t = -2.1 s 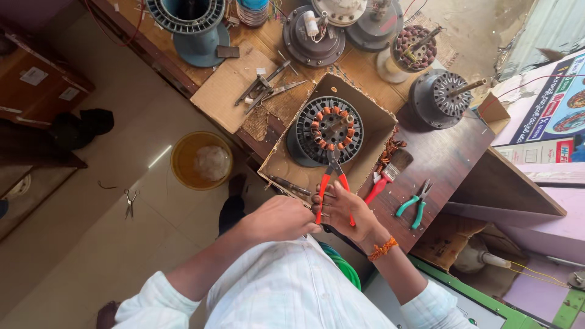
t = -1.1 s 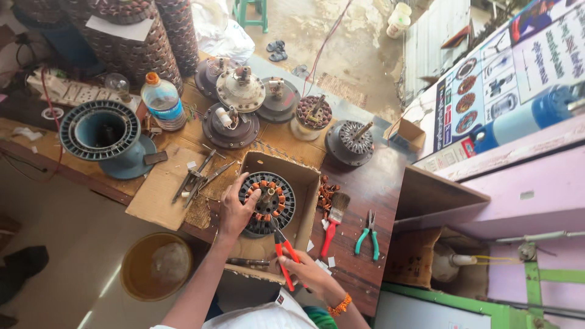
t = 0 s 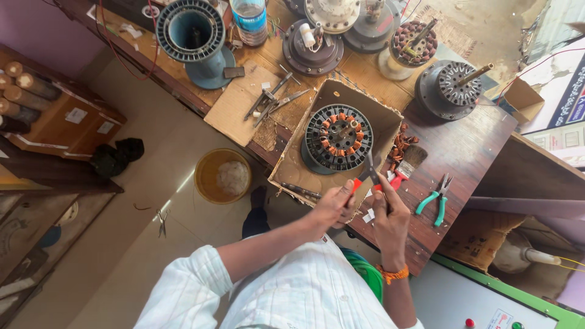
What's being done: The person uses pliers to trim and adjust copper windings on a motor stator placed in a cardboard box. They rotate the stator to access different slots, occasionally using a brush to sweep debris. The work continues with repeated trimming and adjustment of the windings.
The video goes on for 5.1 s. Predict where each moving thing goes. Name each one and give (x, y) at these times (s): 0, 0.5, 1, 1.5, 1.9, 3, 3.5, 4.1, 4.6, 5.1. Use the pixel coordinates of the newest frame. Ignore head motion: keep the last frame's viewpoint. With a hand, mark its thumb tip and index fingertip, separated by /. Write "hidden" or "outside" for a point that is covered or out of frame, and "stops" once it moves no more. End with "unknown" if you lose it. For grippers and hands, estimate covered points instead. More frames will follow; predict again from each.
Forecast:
red-handled cutting pliers: (367, 179) (337, 177) (336, 174) (337, 169) (343, 176) (345, 182) (354, 184) (423, 204) stops
teal-handled long-nose pliers: (436, 199) (436, 199) (436, 199) (436, 199) (436, 199) (436, 199) (436, 199) (444, 194) (452, 185) (421, 195)
left hand: (350, 181)/(349, 204) (325, 96)/(322, 97) (344, 98)/(340, 100) (344, 96)/(340, 98) (319, 116)/(312, 113) (337, 126)/(333, 127) (336, 101)/(336, 104) (346, 117)/(340, 101) (324, 105)/(321, 104) (299, 102)/(302, 105)
right hand: (375, 191)/(379, 171) (360, 188)/(357, 172) (359, 184)/(367, 164) (357, 179)/(355, 172) (368, 178)/(355, 166) (348, 193)/(332, 195) (350, 196)/(337, 189) (423, 213)/(434, 212) (456, 188)/(469, 178) (438, 203)/(434, 195)

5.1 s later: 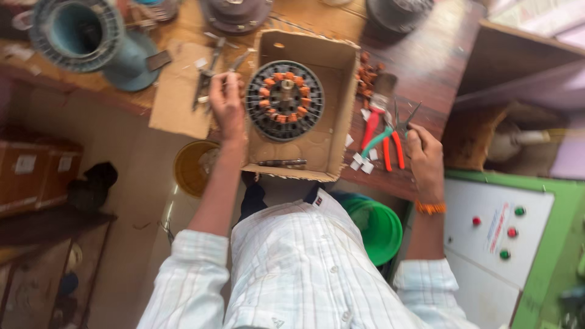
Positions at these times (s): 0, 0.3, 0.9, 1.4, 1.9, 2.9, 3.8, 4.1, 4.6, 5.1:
teal-handled long-nose pliers: (396, 131) (425, 126) (425, 116) stops
red-handled paintbrush: (378, 106) (378, 106) (391, 94) (405, 94) stops
bunch of white insulation paper pieces: (363, 162) (363, 162) (363, 162) (363, 162) (384, 150) (373, 153) (364, 163) (376, 154) (365, 161) (354, 175)
left hand: (232, 73)/(237, 76) (252, 110)/(241, 101) (247, 114)/(242, 105) (248, 114)/(243, 107) (246, 116)/(246, 114) (330, 181)/(330, 185) (316, 181)/(326, 187) (310, 186)/(324, 192) (302, 188)/(319, 191) (329, 174)/(341, 163)
right hand: (414, 135)/(408, 127) (440, 129)/(433, 125) (388, 116)/(410, 95) (371, 124)/(370, 107) (353, 134)/(355, 118) (392, 165)/(390, 157) (369, 149)/(364, 139) (346, 166)/(343, 151) (378, 125)/(377, 114) (364, 175)/(353, 165)

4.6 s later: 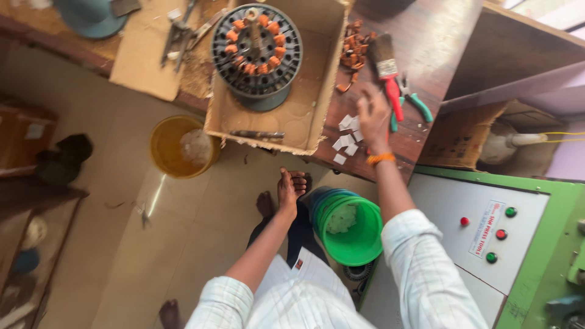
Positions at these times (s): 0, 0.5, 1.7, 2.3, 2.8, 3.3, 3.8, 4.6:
bunch of white insulation paper pieces: (347, 138) (334, 154) (314, 166) (306, 167) (302, 167) (293, 168) (282, 166) (158, 154)
left hand: (281, 170)/(300, 176) (310, 156)/(323, 145) (297, 155)/(305, 142) (292, 157)/(299, 147) (289, 156)/(299, 150) (285, 158)/(293, 153) (275, 155)/(283, 156) (164, 141)/(172, 139)
right hand: (362, 99)/(361, 87) (345, 152)/(334, 141) (339, 149)/(350, 127) (323, 154)/(343, 130) (313, 166)/(326, 143) (300, 160)/(321, 149) (284, 176)/(284, 173) (343, 207)/(340, 203)

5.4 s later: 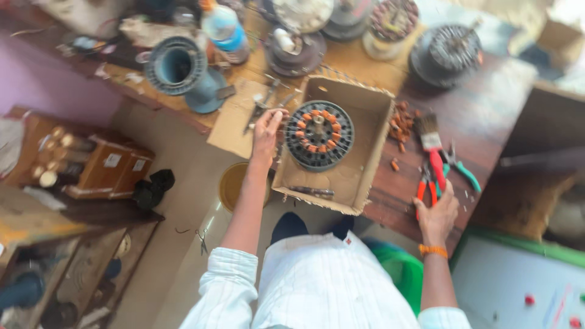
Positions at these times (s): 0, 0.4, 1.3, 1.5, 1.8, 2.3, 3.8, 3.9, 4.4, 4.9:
teal-handled long-nose pliers: (454, 168) (480, 167) (361, 158) (344, 147) (339, 153) (360, 168) (340, 170) (343, 172) (346, 172) (408, 194)
motor stator with copper windings: (318, 131) (345, 133) (336, 131) (335, 132) (331, 131) (329, 129) (332, 133) (334, 133) (329, 134) (328, 133)
left hand: (278, 114)/(285, 112) (329, 112)/(330, 106) (332, 105)/(344, 105) (329, 107)/(342, 107) (328, 105)/(341, 106) (327, 105)/(339, 95) (320, 102)/(329, 106) (321, 104)/(328, 106) (318, 104)/(326, 106) (315, 104)/(324, 103)
right hand: (414, 200)/(446, 181) (479, 196)/(490, 190) (374, 181)/(377, 160) (362, 173)/(361, 152) (351, 176)/(359, 149) (364, 173)/(360, 170) (353, 180)/(357, 157) (357, 183)/(364, 156) (355, 181)/(358, 180) (407, 192)/(411, 202)

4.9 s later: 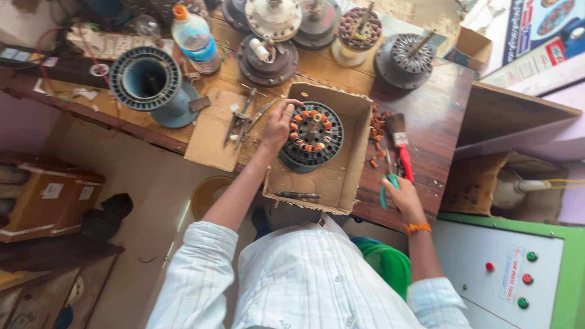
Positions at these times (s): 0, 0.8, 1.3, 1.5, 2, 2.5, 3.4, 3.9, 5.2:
teal-handled long-nose pliers: (389, 179) (341, 170) (337, 161) (338, 161) (380, 170) (378, 164) (381, 151) (343, 169) (353, 170)
motor stator with copper windings: (311, 131) (314, 129) (312, 123) (314, 124) (315, 119) (314, 122) (317, 115) (317, 117) (316, 128)
left hand: (294, 103)/(301, 102) (289, 114)/(280, 100) (287, 109)/(278, 94) (286, 107)/(276, 90) (294, 94)/(298, 87) (303, 93)/(304, 81) (295, 94)/(296, 84) (295, 99)/(303, 95) (298, 116)/(307, 104)
right hand: (383, 178)/(387, 186) (339, 178)/(342, 163) (333, 172)/(340, 159) (334, 168)/(336, 159) (369, 152)/(373, 145) (371, 150)/(374, 147) (366, 162)/(370, 147) (343, 176)/(347, 159) (351, 177)/(354, 159)

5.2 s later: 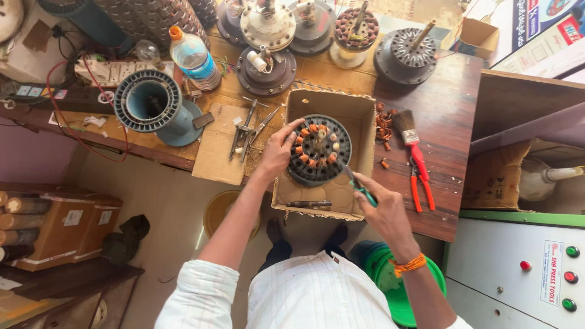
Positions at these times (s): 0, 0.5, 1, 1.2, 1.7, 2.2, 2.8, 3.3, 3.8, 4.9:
teal-handled long-nose pliers: (360, 187) (356, 187) (351, 184) (350, 183) (378, 188) (395, 154) (347, 184) (346, 187) (360, 190) (350, 185)
left hand: (295, 134)/(303, 121) (292, 134)/(298, 123) (335, 171)/(297, 124) (338, 162)/(299, 124) (318, 152)/(302, 129) (301, 133)/(281, 113) (303, 124)/(305, 124) (301, 126)/(306, 126) (301, 126)/(303, 117) (296, 125)/(299, 119)
right hand: (359, 196)/(359, 175) (353, 194)/(353, 173) (346, 189)/(346, 168) (346, 189)/(352, 165) (371, 183)/(365, 187) (402, 148)/(399, 146) (347, 193)/(346, 173) (346, 199)/(349, 175) (347, 190)/(351, 181) (342, 194)/(345, 188)

